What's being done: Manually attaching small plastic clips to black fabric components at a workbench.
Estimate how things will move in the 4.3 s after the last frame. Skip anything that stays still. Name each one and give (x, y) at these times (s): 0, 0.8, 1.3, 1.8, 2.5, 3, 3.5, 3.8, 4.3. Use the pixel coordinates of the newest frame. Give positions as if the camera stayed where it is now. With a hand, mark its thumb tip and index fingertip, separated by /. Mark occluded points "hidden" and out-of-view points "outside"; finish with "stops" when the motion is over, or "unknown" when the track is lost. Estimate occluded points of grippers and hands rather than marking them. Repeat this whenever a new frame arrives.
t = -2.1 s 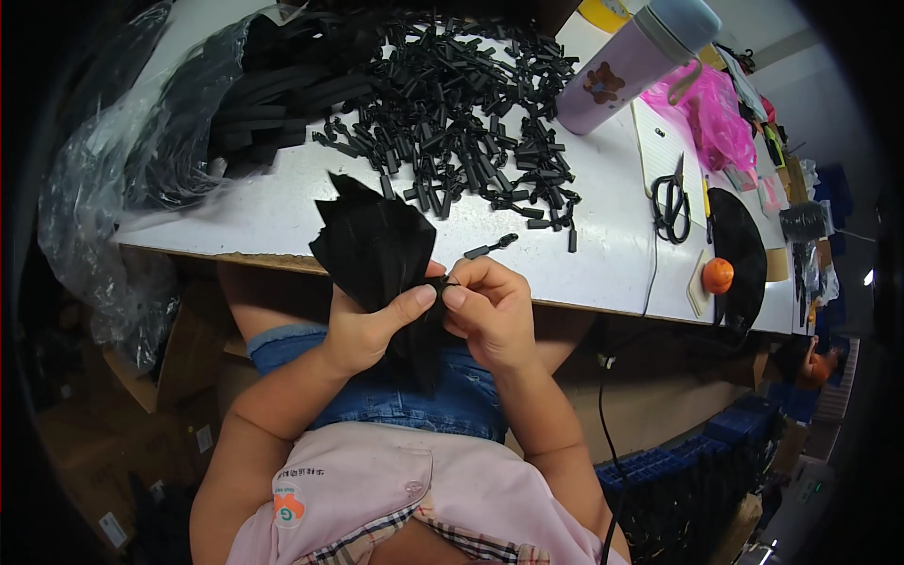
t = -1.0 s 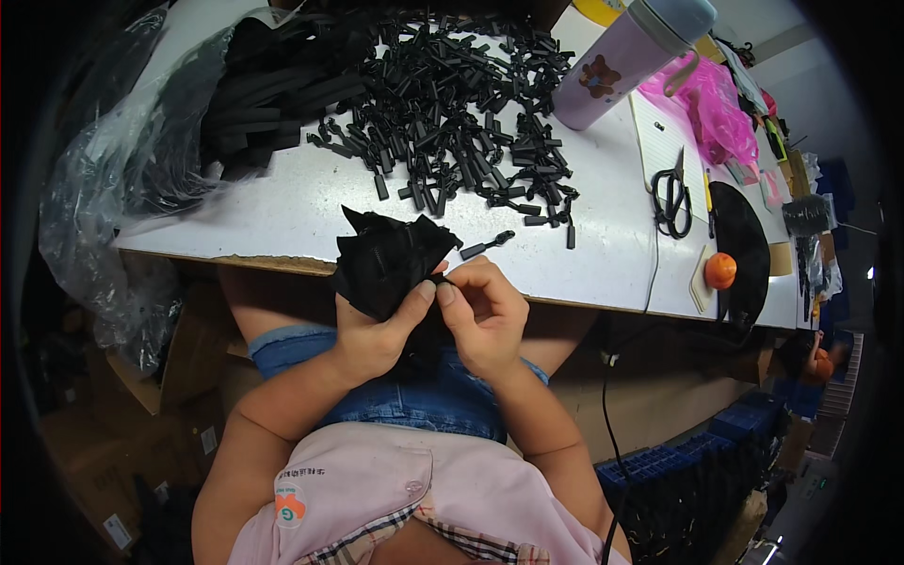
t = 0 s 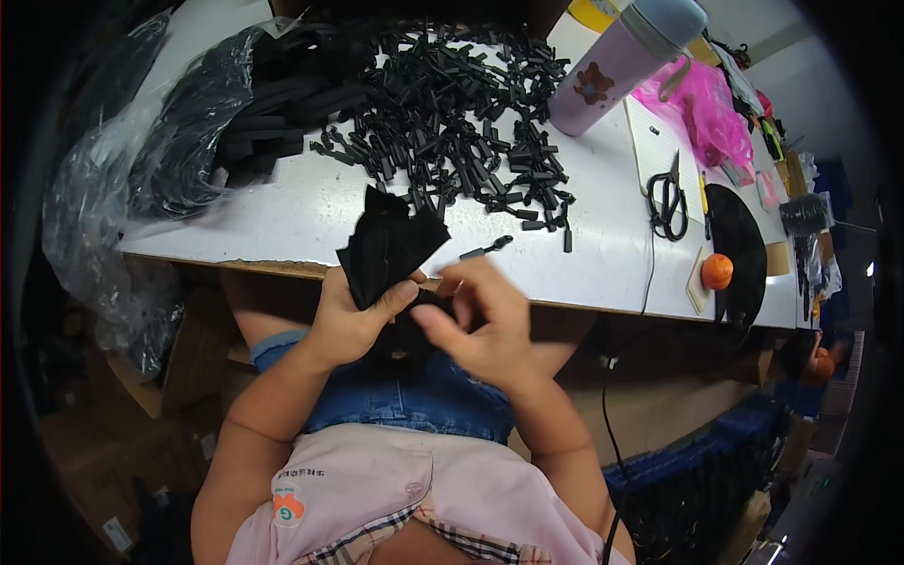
bundle of black zipper tapes: (387, 266) (371, 327) (396, 290) (376, 303) (385, 273) (400, 286) (384, 286) (387, 284) (392, 291)
black zipper slider: (516, 212) (516, 212) (516, 212) (516, 212) (489, 213) (445, 276) (440, 269) (437, 289) (441, 286)
left hand: (412, 287)/(416, 272) (423, 317)/(418, 274) (427, 313)/(435, 315) (437, 334)/(429, 313) (420, 293)/(415, 275) (436, 298)/(436, 274) (428, 295)/(423, 265) (426, 296)/(429, 272) (429, 295)/(435, 276)
right hand: (426, 311)/(444, 273) (421, 311)/(427, 276) (473, 267)/(496, 221) (450, 327)/(452, 323) (498, 228)/(501, 219) (462, 292)/(458, 281) (441, 293)/(447, 283) (447, 297)/(449, 296) (443, 301)/(439, 299)

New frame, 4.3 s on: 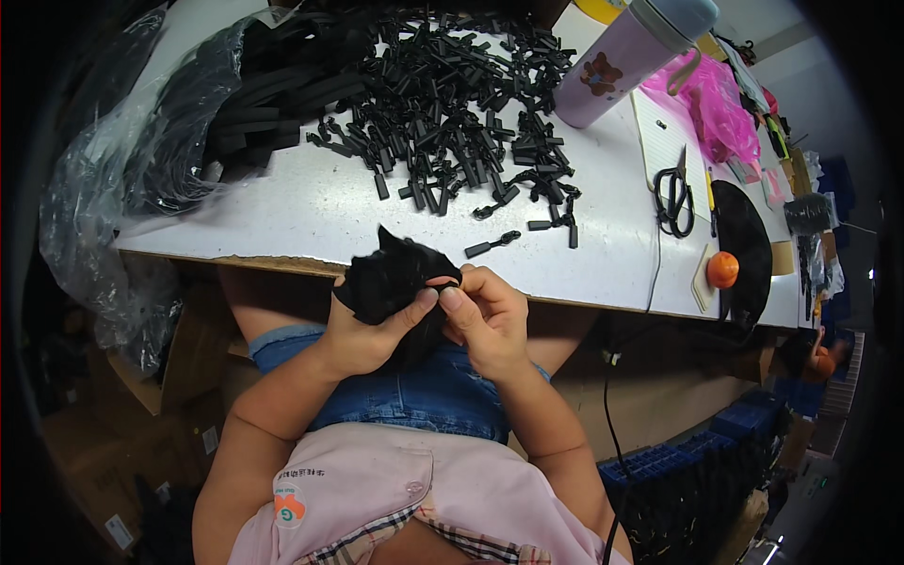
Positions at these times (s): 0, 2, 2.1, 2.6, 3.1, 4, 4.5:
bundle of black zipper tapes: (393, 288) (383, 259) (378, 275) (384, 332) (377, 271) (379, 279) (387, 270)
black zipper slider: (496, 203) (496, 203) (496, 203) (496, 203) (431, 264) (440, 267) (441, 284)
left hand: (431, 292)/(437, 273) (427, 281)/(431, 285) (430, 289)/(428, 283) (423, 311)/(423, 295) (423, 288)/(421, 269) (427, 282)/(425, 254) (429, 293)/(436, 265)
right hand: (445, 299)/(441, 297) (439, 309)/(441, 289) (446, 301)/(449, 286) (439, 291)/(438, 293) (463, 271)/(458, 258) (443, 285)/(446, 273) (451, 293)/(453, 293)

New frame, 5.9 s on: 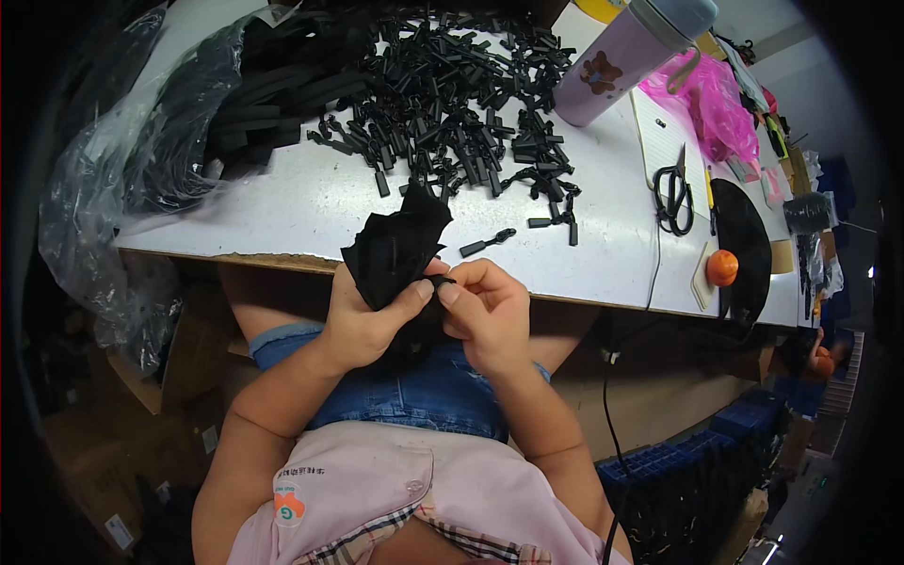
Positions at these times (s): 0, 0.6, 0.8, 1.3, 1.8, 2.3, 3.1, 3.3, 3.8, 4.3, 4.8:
bundle of black zipper tapes: (394, 266) (395, 261) (394, 262) (396, 265) (403, 277) (395, 277) (412, 275) (408, 286) (410, 281) (387, 291) (413, 284)
black zipper slider: (439, 280) (445, 268) (443, 272) (444, 268) (446, 280) (445, 275) (444, 277) (448, 280) (449, 280) (445, 298) hidden
left hand: (428, 289)/(436, 264) (431, 282)/(440, 261) (431, 282)/(441, 260) (432, 284)/(436, 258) (440, 296)/(442, 269) (436, 311)/(434, 287) (432, 298)/(431, 288) (438, 308)/(440, 285) (435, 306)/(438, 292) (433, 307)/(428, 288) (430, 315)/(433, 296)
right hand: (446, 291)/(449, 290) (445, 287)/(453, 284) (444, 286)/(452, 284) (448, 285)/(450, 282) (457, 288)/(448, 291) (453, 299)/(457, 286) (448, 297)/(452, 282) (448, 305)/(453, 289) (449, 302)/(454, 286) (447, 310)/(452, 293) (453, 289)/(460, 241)

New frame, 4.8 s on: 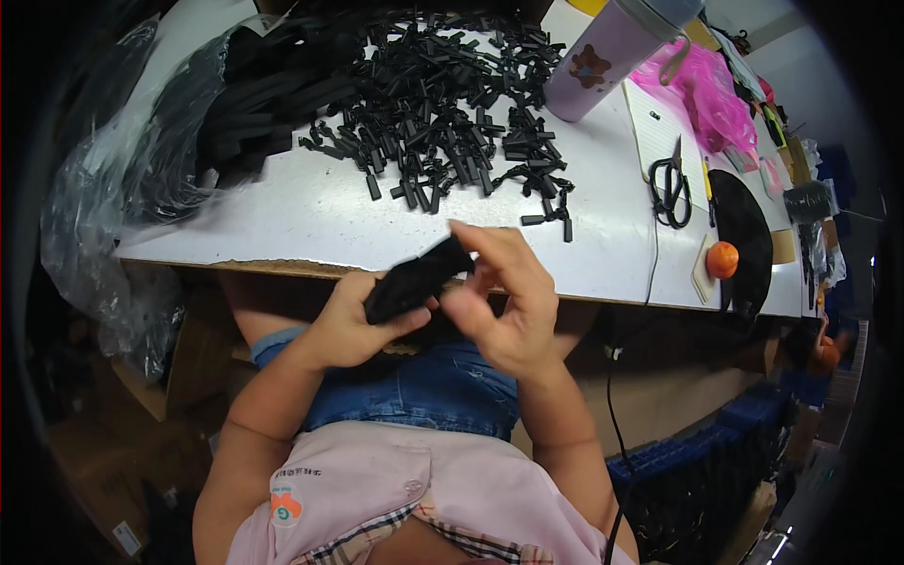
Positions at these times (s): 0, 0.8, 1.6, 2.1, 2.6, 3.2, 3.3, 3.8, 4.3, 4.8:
bundle of black zipper tapes: (410, 285) (405, 330) (395, 302) (381, 291) (392, 276) (347, 275) (353, 277) (396, 290) (413, 286) (388, 286)
black zipper slider: hidden hidden hidden hidden (436, 260) (436, 239) (429, 235) (437, 276) (441, 271) (445, 267)
left hand: (427, 315)/(429, 296) (423, 299)/(414, 272) (446, 314)/(441, 295) (425, 299)/(423, 287) (436, 285)/(433, 272) (384, 272)/(381, 262) (390, 278)/(386, 266) (429, 296)/(429, 281) (437, 298)/(440, 274) (438, 281)/(441, 260)
right hand: (447, 288)/(454, 241) (439, 309)/(443, 256) (457, 314)/(457, 305) (493, 210)/(501, 198) (458, 282)/(456, 271) (457, 269)/(457, 248) (450, 277)/(446, 253) (451, 291)/(451, 266) (462, 290)/(459, 253) (459, 285)/(470, 256)

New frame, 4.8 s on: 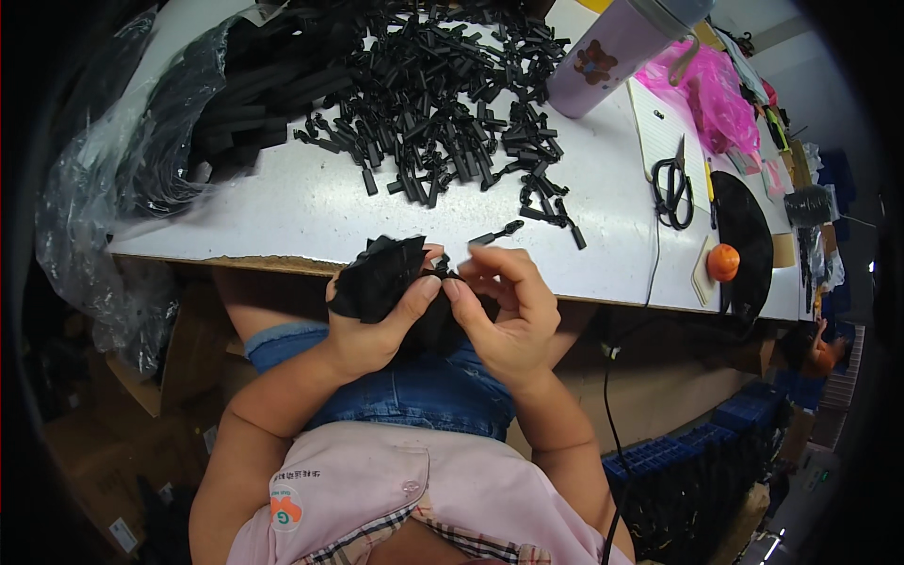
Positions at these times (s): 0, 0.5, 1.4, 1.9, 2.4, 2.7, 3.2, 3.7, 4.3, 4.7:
bundle of black zipper tapes: (381, 285) (385, 282) (380, 295) (397, 299) (401, 303) (388, 301) (370, 260) (398, 282) (312, 248) (295, 248)
black zipper slider: (441, 266) (448, 286) (440, 278) (440, 290) (448, 280) hidden hidden hidden hidden hidden
left hand: (433, 280)/(436, 259) (435, 296)/(440, 278) (432, 300)/(430, 278) (434, 311)/(431, 291) (438, 311)/(436, 297) (425, 296)/(418, 286) (398, 248)/(416, 239) (421, 308)/(426, 305) (297, 178)/(322, 174) (271, 174)/(287, 169)
right hand: (455, 285)/(466, 255) (459, 294)/(461, 291) (449, 301)/(453, 289) (447, 304)/(449, 284) (448, 307)/(453, 293) (432, 315)/(433, 303) (388, 344)/(401, 293) (435, 304)/(444, 266) (441, 308)/(434, 267) (447, 382)/(449, 365)

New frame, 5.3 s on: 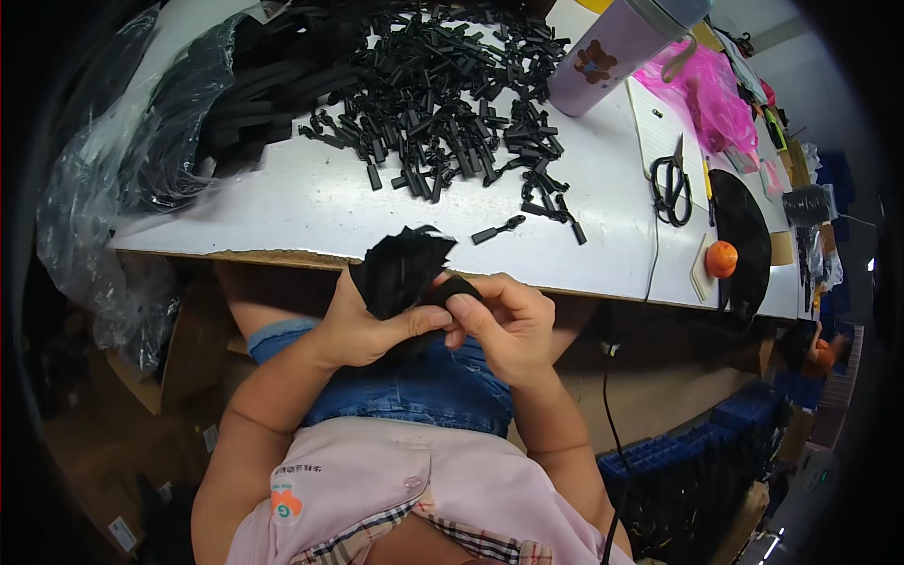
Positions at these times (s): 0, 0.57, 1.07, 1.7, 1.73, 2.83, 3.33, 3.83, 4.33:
bundle of black zipper tapes: (397, 282) (427, 373) (398, 268) (425, 278) (426, 278) (382, 269) (386, 258) (390, 270) (392, 274)
black zipper slider: (499, 229) (499, 229) (505, 206) hidden hidden (445, 253) (449, 264) (449, 270) (447, 281)
left hand: (443, 314)/(439, 274) (447, 336)/(453, 315) (442, 286)/(441, 273) (445, 298)/(446, 275) (445, 298)/(446, 275) (436, 271)/(436, 252) (438, 281)/(439, 262) (437, 278)/(439, 251) (433, 284)/(432, 268)
right hand: (455, 302)/(451, 296) (462, 309)/(459, 300) (521, 230)/(521, 223) (474, 261)/(462, 262) (474, 261)/(462, 262) (450, 275)/(458, 264) (463, 280)/(464, 275) (451, 282)/(450, 279) (446, 289)/(455, 277)

